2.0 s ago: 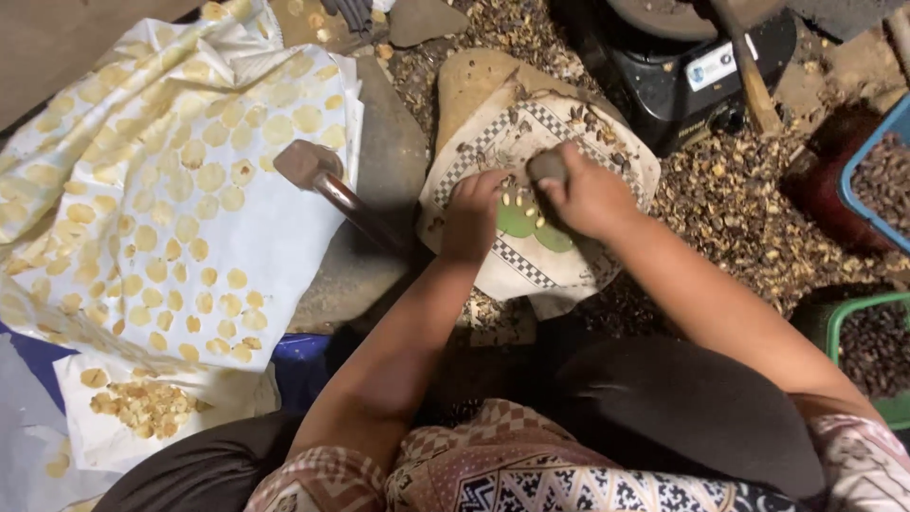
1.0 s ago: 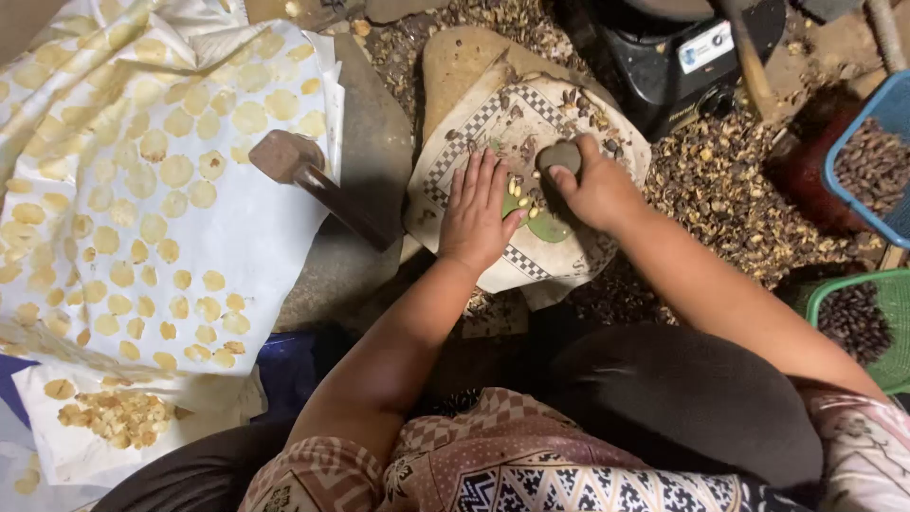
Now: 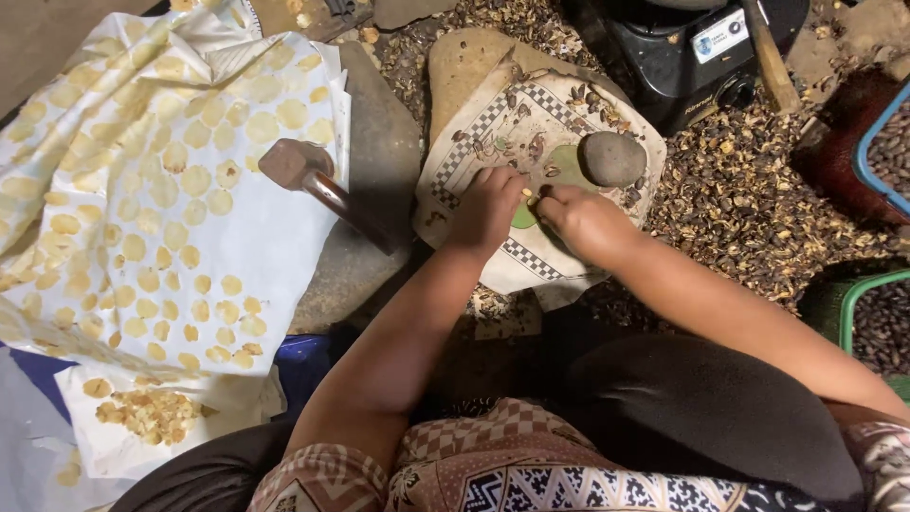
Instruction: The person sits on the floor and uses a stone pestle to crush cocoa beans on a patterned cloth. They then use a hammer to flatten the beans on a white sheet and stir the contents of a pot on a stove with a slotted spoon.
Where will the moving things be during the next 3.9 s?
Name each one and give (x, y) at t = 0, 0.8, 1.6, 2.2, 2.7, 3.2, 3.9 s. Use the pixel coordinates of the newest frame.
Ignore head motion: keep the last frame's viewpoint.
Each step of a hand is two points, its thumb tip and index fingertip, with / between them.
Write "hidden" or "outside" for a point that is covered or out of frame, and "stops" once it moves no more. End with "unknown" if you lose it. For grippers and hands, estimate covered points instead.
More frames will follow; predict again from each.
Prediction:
metal hammer with brown handle: (318, 186) (318, 186) (318, 186) (318, 186) (369, 209) (276, 243) (359, 229)
handful of pale shelled beans: (528, 196) (482, 208) (102, 340) outside outside hidden hidden
left hand: (521, 194)/(523, 186) (482, 185)/(494, 189) (442, 219)/(458, 201) (48, 268)/(65, 258) (283, 236)/(276, 223) (332, 216)/(338, 209) (217, 245)/(201, 236)
right hand: (545, 216)/(548, 210) (544, 194)/(549, 184) (674, 365)/(645, 333) (367, 240)/(397, 218) (368, 223)/(405, 205) (299, 235)/(298, 223) (365, 243)/(396, 228)

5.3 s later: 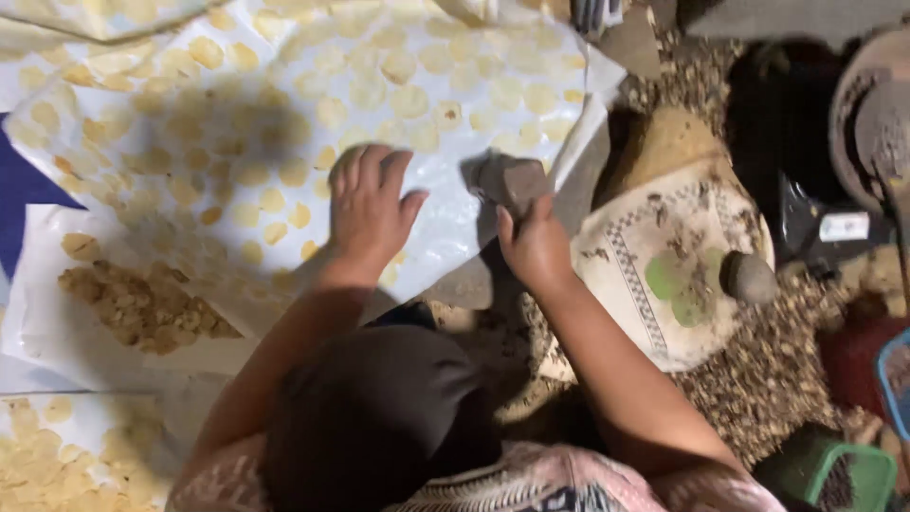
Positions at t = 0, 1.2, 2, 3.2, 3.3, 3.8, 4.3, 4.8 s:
metal hammer with brown handle: (520, 199) (539, 150) (531, 123) (488, 165) (496, 136) (480, 126) (506, 243) (616, 231)
left hand: (424, 188)/(417, 146) (451, 163)/(460, 145) (363, 186)/(358, 171) (388, 171)/(370, 146) (386, 170)/(368, 145) (358, 165)/(361, 158) (363, 180)/(366, 174) (501, 210)/(501, 203)
right hand: (497, 207)/(536, 201) (508, 175)/(542, 167) (517, 149)/(550, 141) (477, 183)/(509, 168) (477, 162)/(511, 148) (466, 148)/(498, 132) (491, 260)/(521, 256) (568, 242)/(593, 253)

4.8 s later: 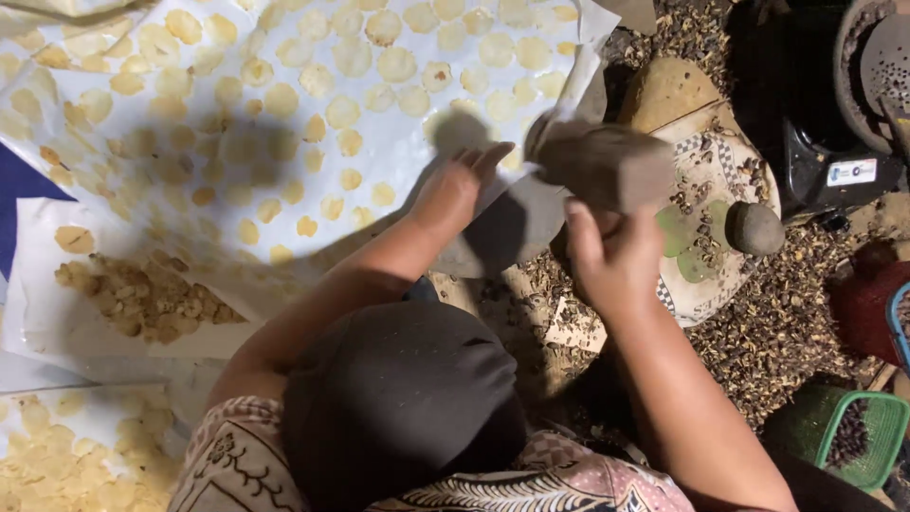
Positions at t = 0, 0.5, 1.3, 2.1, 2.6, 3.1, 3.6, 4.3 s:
metal hammer with brown handle: (606, 188) (515, 177) (532, 162) (501, 196) (522, 172) stops
slotted spoon with wooden handle: (896, 121) (896, 121) (896, 121) (896, 121) outside outside (896, 175) (900, 179)
left hand: (487, 178)/(487, 172) (425, 154)/(410, 105) (428, 161)/(410, 110) (416, 153)/(406, 99) (341, 150)/(344, 99) (584, 368)/(616, 309) (572, 339)/(596, 286) (562, 339)/(582, 281)
right hand: (556, 204)/(584, 213) (510, 200)/(539, 192) (505, 182)/(542, 178) (511, 215)/(538, 191) (878, 266)/(887, 272) (908, 260)/outside (836, 224)/(837, 209) (840, 227)/(834, 212)

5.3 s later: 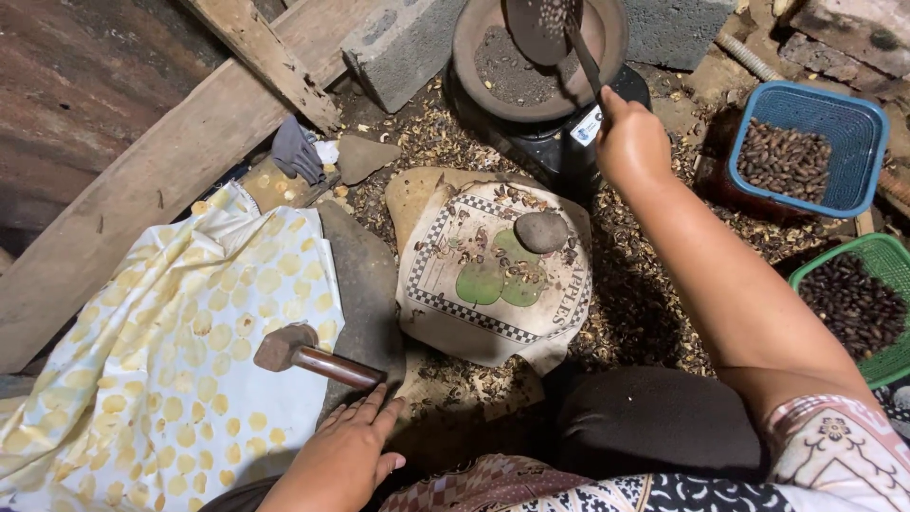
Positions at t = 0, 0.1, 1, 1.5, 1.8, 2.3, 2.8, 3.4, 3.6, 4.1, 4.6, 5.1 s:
slotted spoon with wooden handle: (577, 46) (575, 54) (582, 74) (548, 94) (571, 68) (569, 77) (549, 96) (557, 95) (577, 90) (555, 78) (538, 97) (538, 97)
handful of dark roasted beans: hidden hidden hidden hidden hidden (559, 40) (533, 62) (537, 66) (546, 58) (506, 57) (433, 211) (441, 223)
left hand: (396, 460)/(395, 402) (395, 464)/(396, 403) (394, 465)/(395, 406) (396, 461)/(394, 402) (396, 464)/(393, 402) (398, 463)/(395, 404) (399, 462)/(399, 410) (452, 259)/(460, 231) (465, 159)/(471, 145) (442, 110)/(464, 124) (422, 200)/(436, 194) (415, 264)/(428, 269)
right hand: (612, 131)/(613, 91) (610, 135)/(607, 100) (619, 130)/(615, 112) (598, 144)/(600, 135) (605, 127)/(610, 121) (611, 135)/(616, 126) (602, 146)/(608, 137) (620, 145)/(625, 141) (638, 145)/(634, 137) (636, 151)/(637, 127) (576, 116)/(594, 100) (508, 278)/(514, 271)

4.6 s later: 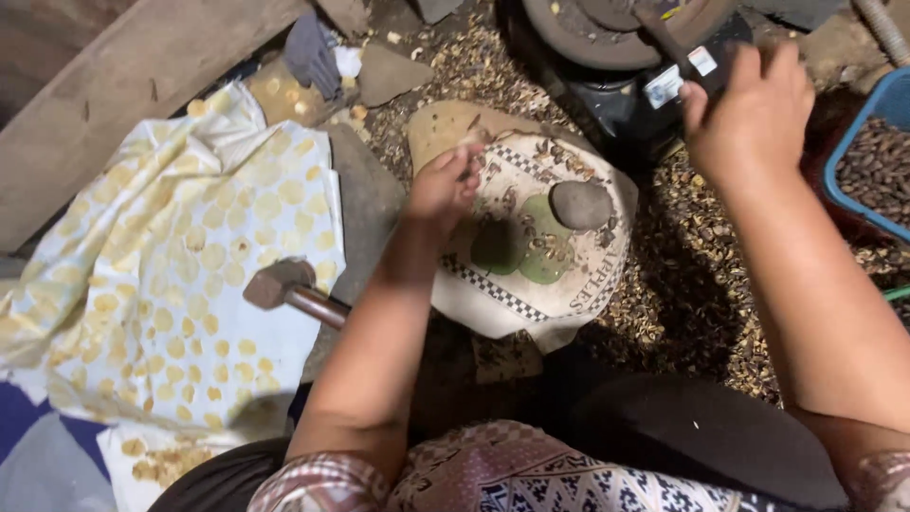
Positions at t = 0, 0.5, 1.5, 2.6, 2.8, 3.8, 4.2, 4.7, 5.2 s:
round grey stone pestle: (580, 205) (580, 205) (562, 205) (550, 209) (522, 195) (533, 183) (526, 185) (520, 190) (524, 202)
handful of dark roasted beans: (471, 166) (477, 182) (489, 211) (480, 210) (481, 212) (476, 210) (476, 207) (478, 209) (486, 215)
left hand: (462, 151)/(478, 146) (439, 222)/(451, 228) (493, 212)/(493, 202) (486, 218)/(480, 203) (486, 218)/(482, 203) (479, 214)/(475, 205) (479, 215)/(474, 205) (481, 218)/(477, 206) (486, 222)/(477, 208)
right hand: (681, 91)/(710, 75) (540, 261)/(547, 254) (536, 211)/(550, 187) (526, 221)/(537, 195) (510, 218)/(513, 188) (513, 196)/(525, 172) (514, 198)/(527, 173) (513, 205)/(520, 183) (517, 217)/(521, 184)

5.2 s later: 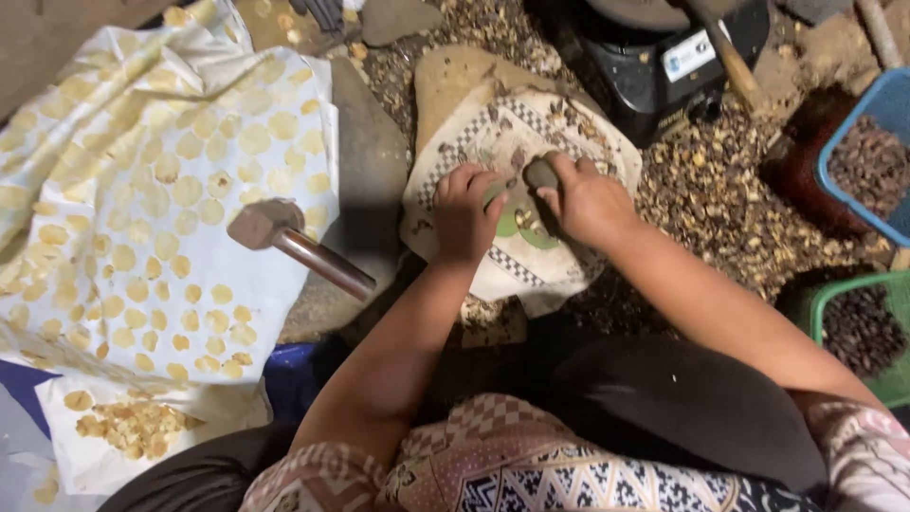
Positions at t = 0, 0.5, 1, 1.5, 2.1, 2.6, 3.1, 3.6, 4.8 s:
round grey stone pestle: (542, 175) (537, 165) (522, 174) (527, 166) (568, 161) (563, 164) (594, 145) (605, 168) (605, 168)
handful of dark roasted beans: (506, 185) (491, 186) (498, 194) (487, 193) (528, 196) (527, 199) (540, 198) (526, 199) (474, 241)
left hand: (504, 193)/(498, 176) (489, 189)/(493, 177) (503, 196)/(498, 177) (491, 193)/(487, 187) (533, 187)/(527, 171) (538, 211)/(519, 162) (530, 211)/(519, 193) (531, 221)/(518, 217) (466, 221)/(476, 219)
right hand: (544, 190)/(551, 155) (538, 174)/(550, 144) (527, 194)/(532, 159) (526, 180)/(538, 156) (570, 176)/(585, 145) (564, 183)/(575, 153) (583, 174)/(582, 137) (543, 222)/(552, 212) (516, 174)/(517, 166)

